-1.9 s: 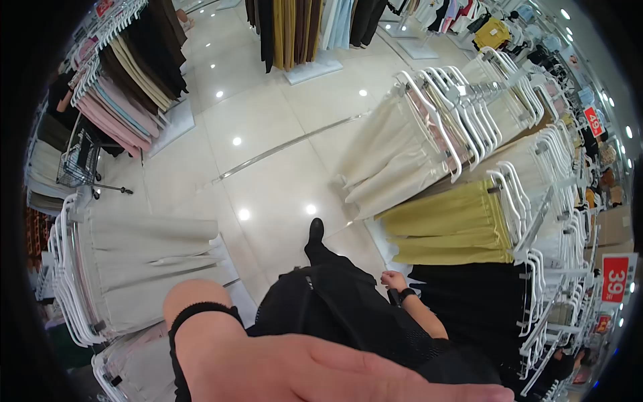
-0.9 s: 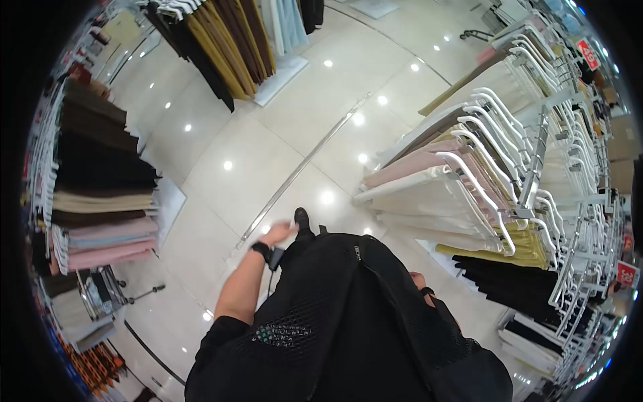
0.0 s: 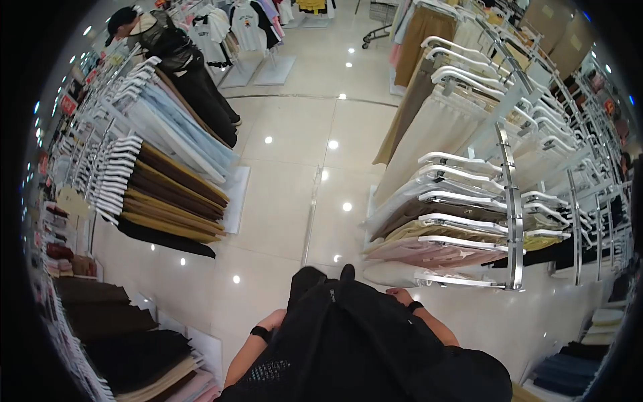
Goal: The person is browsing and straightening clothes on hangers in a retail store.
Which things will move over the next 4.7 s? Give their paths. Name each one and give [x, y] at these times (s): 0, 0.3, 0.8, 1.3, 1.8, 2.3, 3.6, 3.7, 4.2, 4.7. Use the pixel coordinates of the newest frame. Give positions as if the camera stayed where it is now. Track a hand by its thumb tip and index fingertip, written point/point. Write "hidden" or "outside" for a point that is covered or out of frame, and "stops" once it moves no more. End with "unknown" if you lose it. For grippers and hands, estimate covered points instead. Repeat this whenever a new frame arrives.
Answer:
left hand: [293, 311]/[295, 317] [287, 269]/[284, 273] [276, 227]/[273, 228] [278, 202]/[276, 203] [309, 126]/[306, 129] [358, 100]/[355, 101] [393, 84]/[394, 86] [395, 86]/[395, 87] [460, 123]/[457, 125] [452, 125]/[450, 127]
right hand: [385, 294]/[385, 292] [381, 309]/[382, 309] [360, 280]/[359, 282] [350, 255]/[349, 260] [369, 186]/[369, 188] [356, 183]/[353, 184] [340, 124]/[337, 125] [351, 126]/[350, 130] [398, 100]/[397, 107] [438, 59]/[439, 65]

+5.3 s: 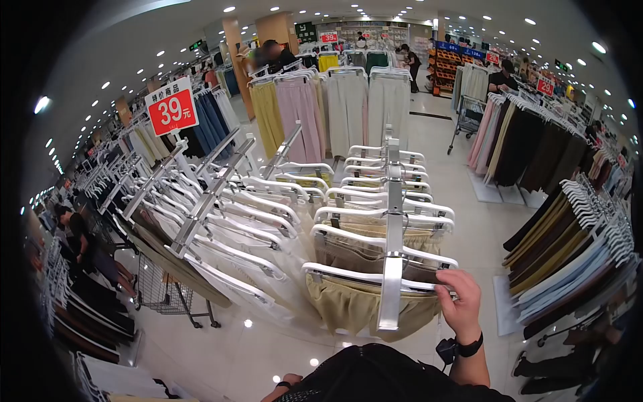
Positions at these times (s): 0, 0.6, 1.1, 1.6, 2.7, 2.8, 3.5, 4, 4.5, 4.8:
left hand: [305, 378]/[303, 380] [323, 369]/[322, 368] [326, 377]/[325, 376] [330, 379]/[328, 379] [321, 380]/[319, 381] [322, 382]/[321, 383] stops
right hand: [440, 286]/[442, 276] [459, 279]/[460, 266] [448, 234]/[450, 216] [442, 232]/[445, 218] [426, 245]/[423, 237] [425, 245]/[422, 240] [437, 241]/[425, 242] [440, 244]/[429, 247] [440, 235]/[431, 236] [439, 233]/[431, 233]

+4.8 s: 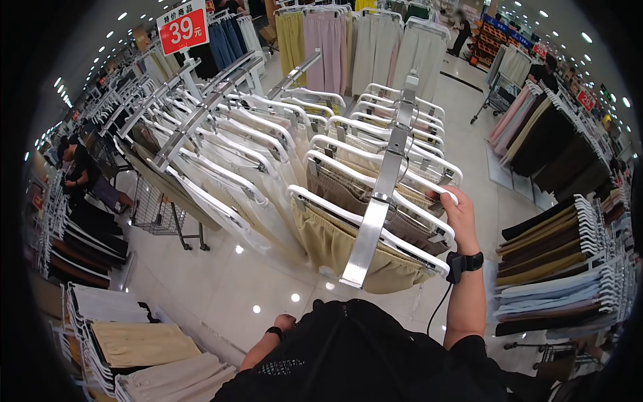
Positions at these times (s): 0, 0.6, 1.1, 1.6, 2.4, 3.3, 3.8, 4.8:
left hand: [295, 320]/[295, 321] [295, 320]/[295, 324] [295, 318]/[295, 321] [296, 322]/[295, 324] [296, 313]/[296, 314] [297, 319]/[294, 316] [283, 250]/[284, 244] [296, 205]/[287, 185]
right hand: [443, 192]/[433, 190] [463, 200]/[460, 190] [441, 235]/[439, 221] [448, 215]/[446, 206] [421, 258]/[421, 246] [424, 247]/[423, 239] [424, 249]/[422, 241] [424, 257]/[419, 249]

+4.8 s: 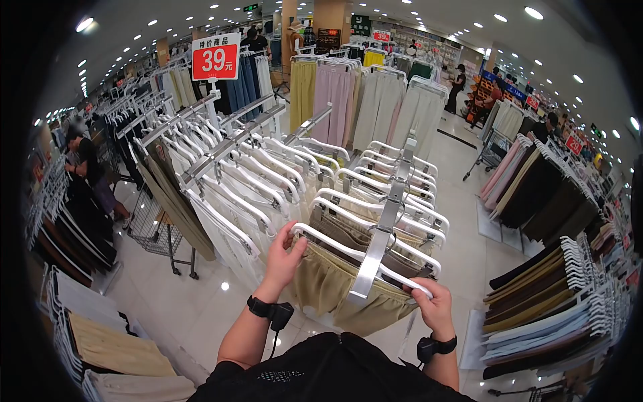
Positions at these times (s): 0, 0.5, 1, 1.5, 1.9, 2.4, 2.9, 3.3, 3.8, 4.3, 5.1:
khaki trousers on white hanger: [352, 289] [354, 288] [352, 291] [349, 292] [348, 299] [346, 302] [346, 303] [346, 302] [351, 301] [345, 299] [342, 288]
left hand: [305, 240]/[297, 223] [301, 245]/[301, 237] [297, 247]/[304, 248] [292, 247]/[300, 252] [293, 247]/[300, 257] [292, 252]/[298, 263] [290, 252]/[298, 264] [291, 250]/[298, 262] [296, 247]/[303, 258] [300, 241]/[308, 247] [291, 366]/[287, 375]
right hand: [413, 289]/[409, 284] [444, 271]/[443, 264] [439, 267]/[438, 259] [433, 269]/[433, 258] [426, 269]/[422, 259] [428, 268]/[419, 261] [429, 267]/[422, 259] [435, 263]/[435, 253] [420, 291]/[418, 282] [426, 283]/[422, 273] [402, 337]/[399, 340]

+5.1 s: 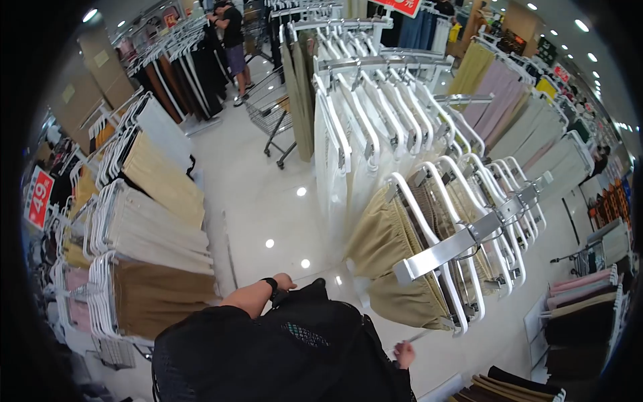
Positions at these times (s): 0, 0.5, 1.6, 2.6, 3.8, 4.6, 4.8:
white trousers on white hanger: [330, 161] [330, 161] [330, 161] [330, 161] [330, 161] [331, 147] [329, 144]
left hand: [296, 286]/[287, 289] [277, 278]/[272, 282] [261, 207]/[260, 212] [286, 149]/[283, 152] [288, 150]/[287, 152] [314, 78]/[322, 83] [314, 77]/[320, 83]
right hand: [398, 341]/[394, 342] [378, 345]/[376, 348] [335, 279]/[340, 282] [313, 199]/[318, 203] [329, 56]/[331, 48] stops

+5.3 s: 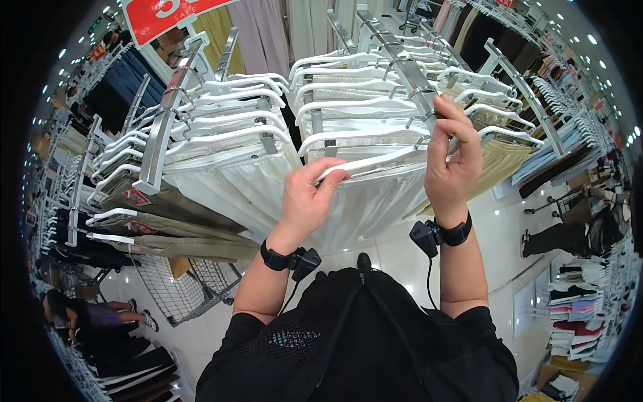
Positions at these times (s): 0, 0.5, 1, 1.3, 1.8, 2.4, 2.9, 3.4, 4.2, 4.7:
off-white trousers on white hanger: [362, 117] [362, 117] [362, 117] [362, 117] [362, 117] [362, 117] [362, 117] [362, 117] [368, 115] [355, 97]
left hand: [342, 171]/[345, 167] [344, 178]/[348, 172] [318, 133]/[313, 124] [339, 143]/[339, 135] [341, 140]/[342, 133] [345, 150]/[345, 141] [338, 134]/[340, 124] [330, 100]/[332, 93] [333, 119]/[341, 116] [296, 109]/[317, 86]
right hand: [437, 124]/[439, 120] [435, 124]/[438, 121] [435, 126]/[441, 123] [435, 129]/[445, 123] [430, 133]/[443, 124] [430, 141]/[445, 128] [428, 145]/[438, 128] [424, 143]/[432, 131] [441, 131]/[441, 127] [442, 134]/[438, 125]

